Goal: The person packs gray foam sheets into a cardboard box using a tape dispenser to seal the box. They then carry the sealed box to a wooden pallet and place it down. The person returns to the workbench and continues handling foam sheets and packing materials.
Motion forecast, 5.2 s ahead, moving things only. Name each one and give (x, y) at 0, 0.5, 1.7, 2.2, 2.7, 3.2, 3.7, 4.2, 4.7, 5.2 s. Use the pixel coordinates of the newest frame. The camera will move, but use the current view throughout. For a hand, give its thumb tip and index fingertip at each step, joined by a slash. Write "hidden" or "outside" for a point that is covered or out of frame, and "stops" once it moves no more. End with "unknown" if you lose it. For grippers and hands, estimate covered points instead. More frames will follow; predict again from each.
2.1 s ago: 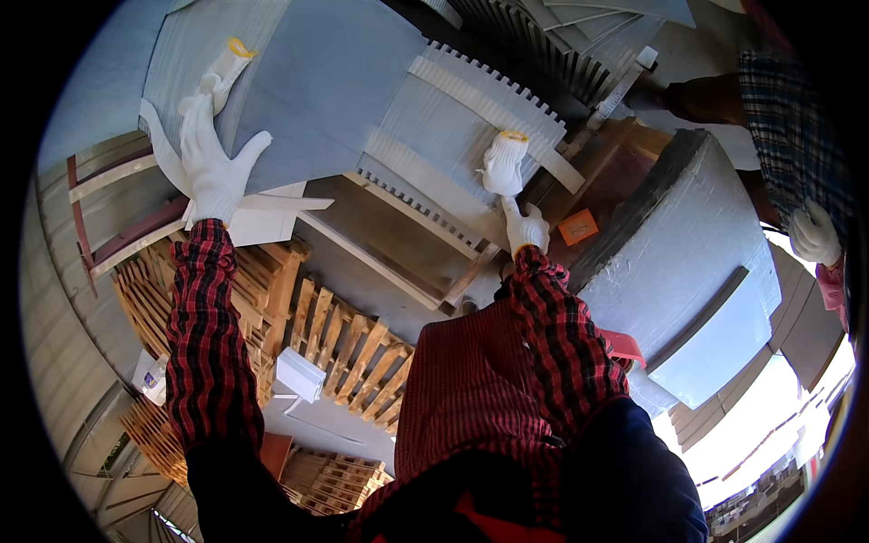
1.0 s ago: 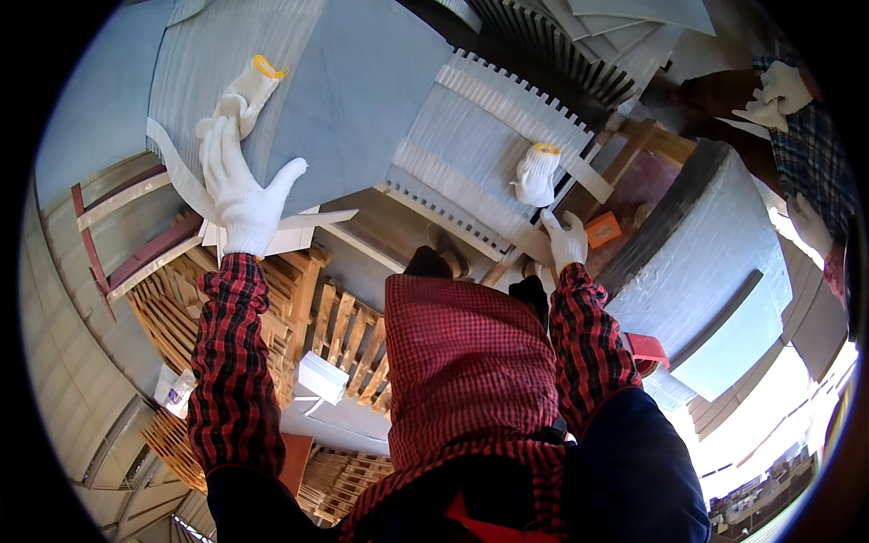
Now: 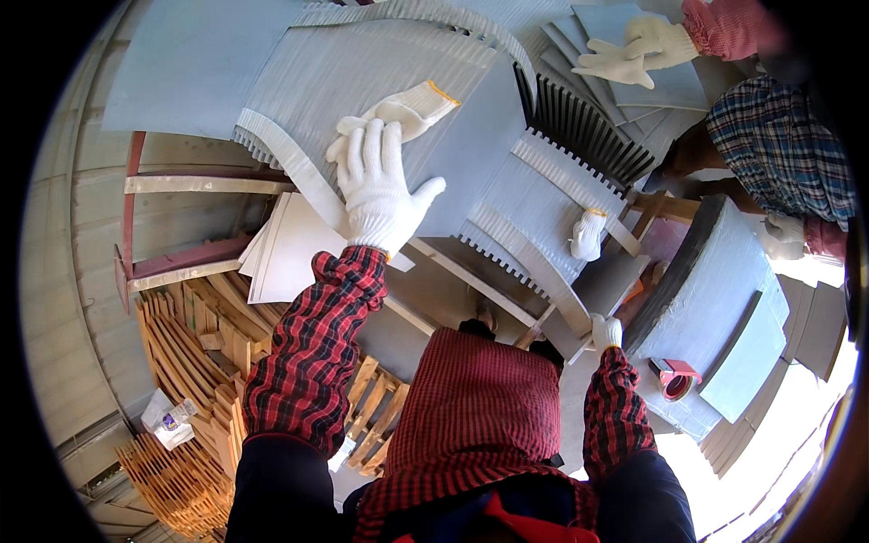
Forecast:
gray square sheet: (602, 288) (574, 358) (550, 225) (491, 187) (517, 180) (501, 177) (497, 180) (499, 188) (510, 186) (525, 178)
crumpled white wiping glove: (588, 233) (588, 233) hidden (589, 220) (454, 225) (524, 203) (513, 208) (521, 203) hidden hidden
left hand: (436, 182)/(393, 124) (452, 183)/(414, 132) (450, 177)/(416, 133) (464, 182)/(451, 162) (436, 169)/(451, 159) (444, 174)/(441, 155) (445, 177)/(442, 158) (455, 179)/(449, 158) (473, 188)/(473, 172) (517, 217)/(502, 175)
right hand: (591, 313)/(592, 321) (578, 380)/(572, 384) (545, 235)/(563, 249) (552, 234)/(580, 209) (451, 258)/(457, 225) (513, 205)/(529, 193) (499, 213)/(512, 200) (517, 205)/(530, 192) (426, 290)/(451, 257) (557, 146)/(558, 135)

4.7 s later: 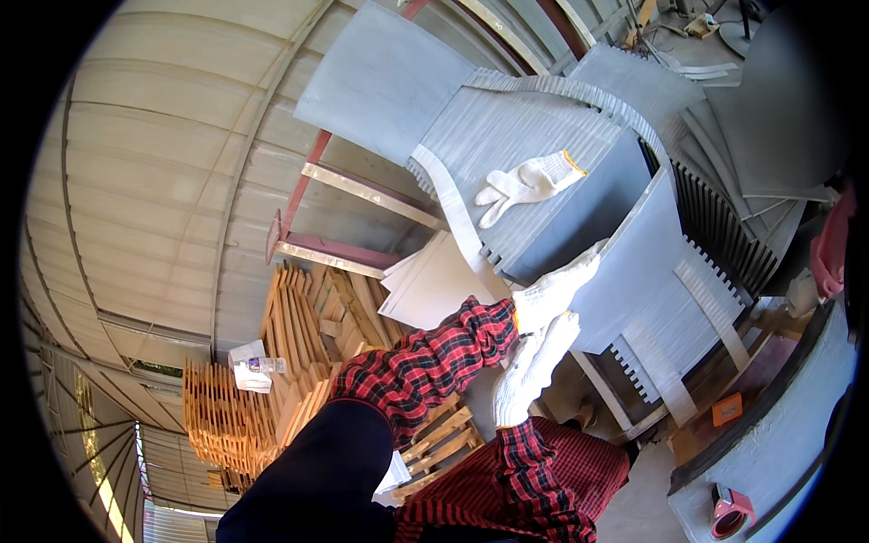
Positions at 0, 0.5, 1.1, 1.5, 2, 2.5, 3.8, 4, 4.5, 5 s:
gray square sheet: (631, 265) (652, 264) (654, 266) (673, 318) (646, 366) (605, 506) hidden hidden hidden hidden
left hand: (595, 257)/(603, 246) (630, 295)/(627, 254) (634, 301)/(635, 268) (594, 410)/(607, 372) (549, 361)/(559, 365) (530, 371)/(597, 381) unknown
right hand: (531, 341)/(564, 320) (689, 239)/(694, 228) (648, 295)/(664, 288) (650, 325)/(660, 323) (630, 402)/(636, 392) outside unknown

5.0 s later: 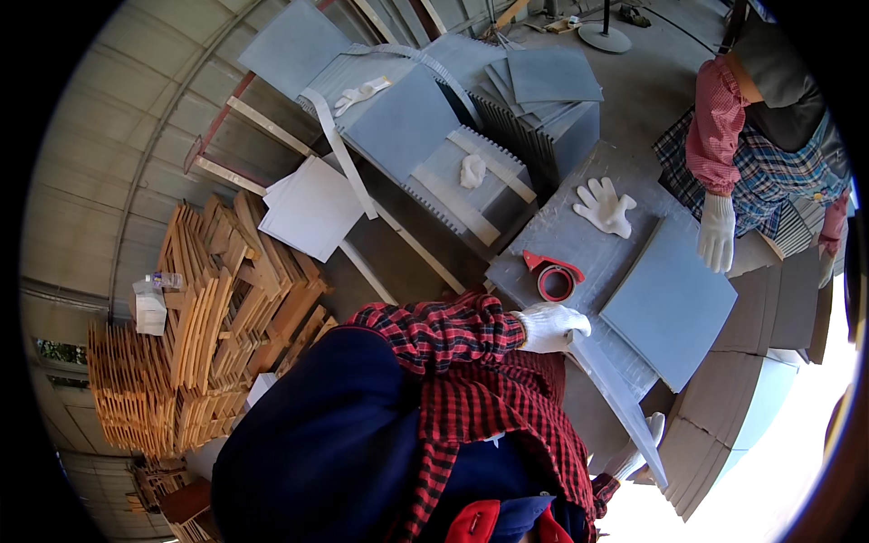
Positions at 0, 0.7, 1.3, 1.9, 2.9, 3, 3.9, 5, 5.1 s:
gray square sheet: (614, 400) (629, 394) (623, 389) (612, 392) (606, 375) (608, 377) (608, 378) (614, 391) (615, 390)
right hand: (654, 429)/(659, 418) (655, 418)/(655, 408) (655, 415)/(653, 407) (651, 414)/(649, 405) (640, 409)/(643, 398) (641, 410)/(644, 400) stops

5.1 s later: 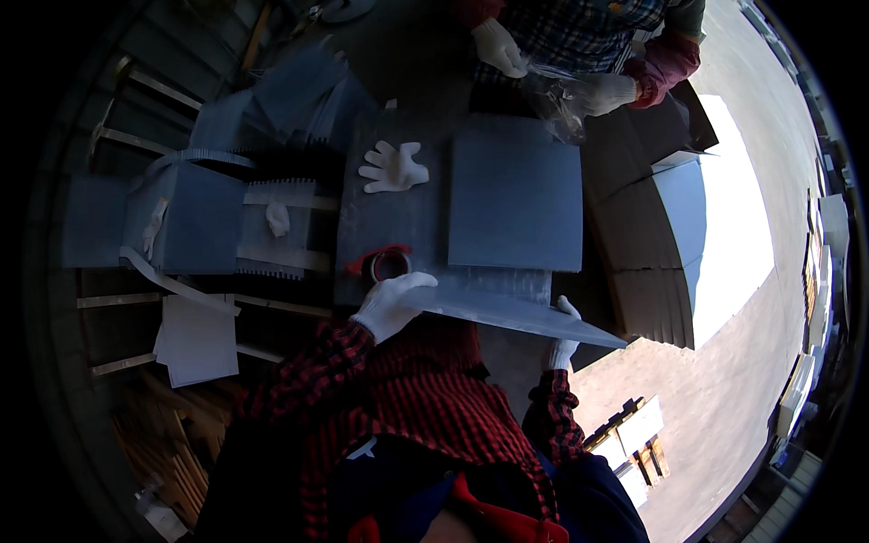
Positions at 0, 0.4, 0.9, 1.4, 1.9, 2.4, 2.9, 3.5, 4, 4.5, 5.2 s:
gray square sheet: (513, 314) (509, 315) (519, 297) (523, 289) (523, 282) (513, 240) (516, 208) (517, 197) (503, 195) (509, 194) (504, 202)
left hand: (425, 300)/(431, 284) (428, 301)/(433, 285) (437, 289)/(436, 276) (442, 283)/(434, 274) (446, 279)/(437, 266) (465, 241)/(446, 240) (472, 198)/(457, 199) (472, 202)/(455, 195) (478, 251)/(448, 234) (483, 248)/(455, 237) (387, 302)/(391, 286)
right hand: (566, 308)/(562, 298) (567, 307)/(563, 297) (569, 301)/(563, 294) (570, 297)/(564, 294) (571, 297)/(567, 291) (593, 285)/(585, 291) (592, 232)/(588, 234) (588, 218)/(585, 230) (607, 230)/(621, 227) (583, 239)/(589, 241) (569, 272)/(588, 270)

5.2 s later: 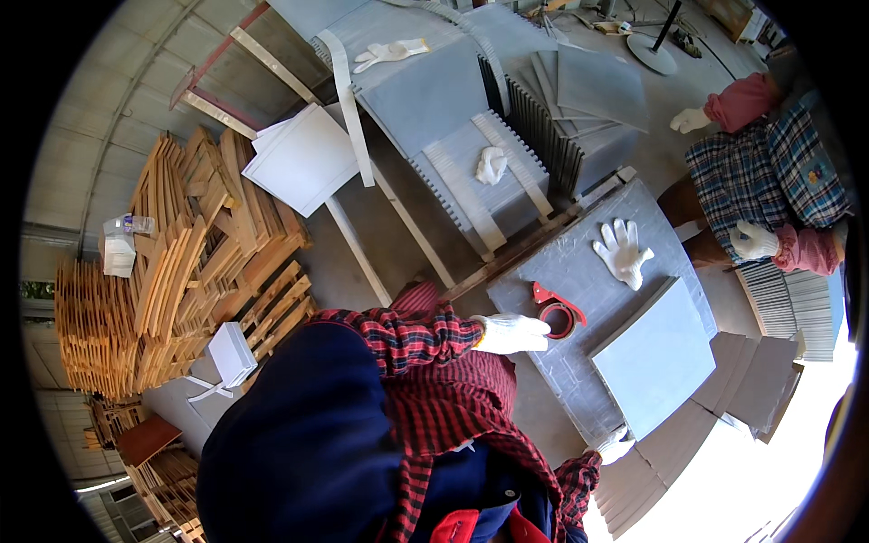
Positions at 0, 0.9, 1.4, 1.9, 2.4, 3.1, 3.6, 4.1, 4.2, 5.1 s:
gray square sheet: hidden hidden hidden (516, 215) (526, 220) (525, 231) (503, 252) (450, 293) (449, 291) (467, 150)
cardboard strip: (464, 195) (464, 195) (446, 178) (451, 174) (460, 182) (472, 172) (463, 153) (471, 146) stops
left hand: (539, 350)/(544, 334) (463, 244)/(486, 225) (445, 220)/(458, 209) (445, 223)/(457, 212) (471, 230)/(481, 230) (449, 235)/(475, 222) (461, 234)/(488, 218) (469, 229)/(489, 220) (469, 230)/(489, 220) (453, 145)/(468, 155)
right hand: (626, 427)/(634, 435) (493, 255)/(496, 266) (487, 243)/(487, 248) (472, 232)/(492, 239) (481, 245)/(495, 241) (497, 239)/(511, 246) (482, 265)/(484, 274) (430, 311)/(436, 320) (424, 309)/(433, 318) (443, 171)/(452, 177)

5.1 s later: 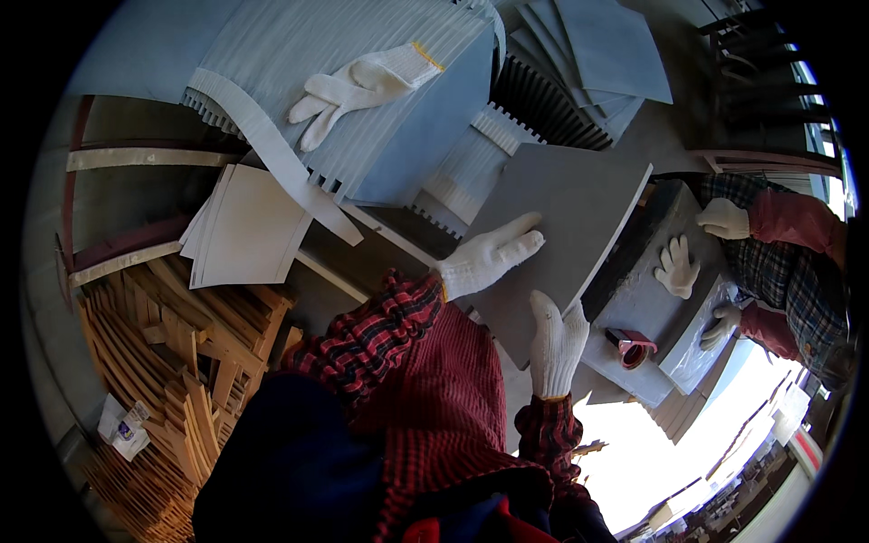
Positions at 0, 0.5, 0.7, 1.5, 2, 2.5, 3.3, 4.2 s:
gray square sheet: (550, 238) (498, 168) (486, 158) (450, 144) (451, 147) (447, 148) (440, 150) (446, 157)
crumpled white wiping glove: (520, 187) (520, 187) (518, 176) (503, 76) (413, 188) (417, 205) (444, 225) (506, 163)
left hand: (532, 239)/(529, 219) (527, 145)/(501, 111) (493, 114)/(479, 94) (425, 88)/(434, 87) (410, 92)/(406, 85) unknown
right hand: (544, 299)/(545, 289) (489, 239)/(504, 208) (505, 205)/(520, 176) (507, 92)/(518, 74) (412, 206)/(435, 178) (420, 222)/(439, 198) (438, 238)/(451, 226) (480, 188)/(498, 168)

